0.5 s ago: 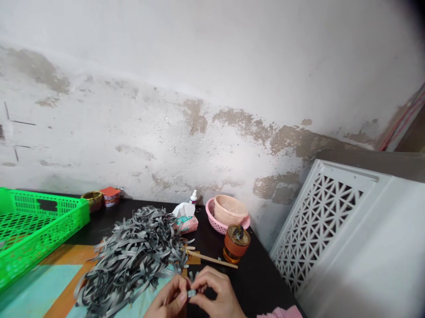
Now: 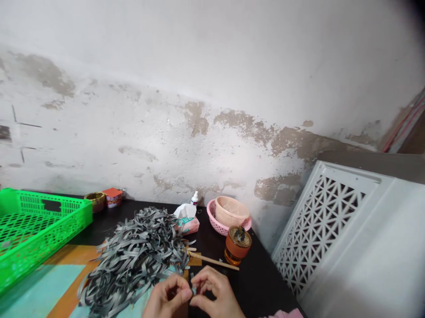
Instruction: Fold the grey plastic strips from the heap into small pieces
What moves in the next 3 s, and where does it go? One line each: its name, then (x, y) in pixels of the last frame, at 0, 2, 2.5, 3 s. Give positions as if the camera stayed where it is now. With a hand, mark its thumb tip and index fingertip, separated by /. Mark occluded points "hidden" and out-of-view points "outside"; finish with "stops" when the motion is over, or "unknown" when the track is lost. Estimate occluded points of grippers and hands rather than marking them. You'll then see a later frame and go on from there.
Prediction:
right hand: (187, 303)/(190, 288) outside/(176, 315) outside (201, 288)/(194, 281)

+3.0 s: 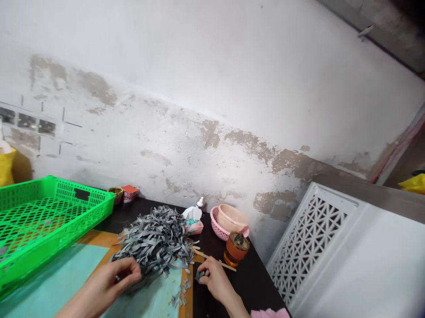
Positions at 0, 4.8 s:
small grey plastic strip: (200, 275) (180, 276)
right hand: (204, 281)/(198, 273) (180, 279)/(182, 278)

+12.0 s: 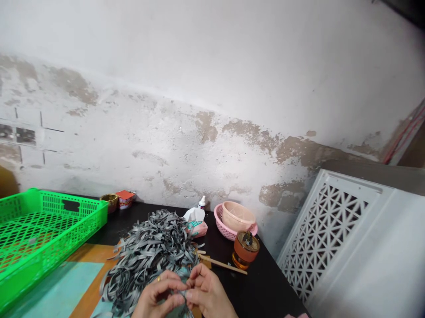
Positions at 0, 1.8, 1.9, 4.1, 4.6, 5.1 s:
left hand: (186, 295)/(187, 294) (182, 292)/(188, 284) (183, 292)/(188, 289) unknown

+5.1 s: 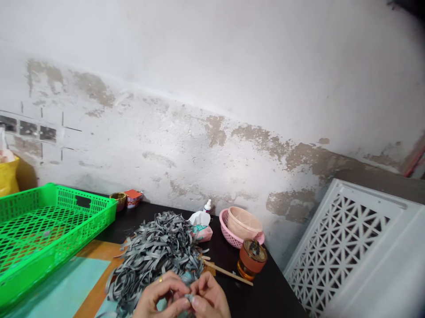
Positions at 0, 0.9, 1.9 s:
left hand: (189, 298)/(189, 299) (182, 303)/(183, 313) (176, 302)/(179, 308)
right hand: (197, 302)/(200, 292) (191, 305)/(197, 292) (188, 309)/(184, 302)

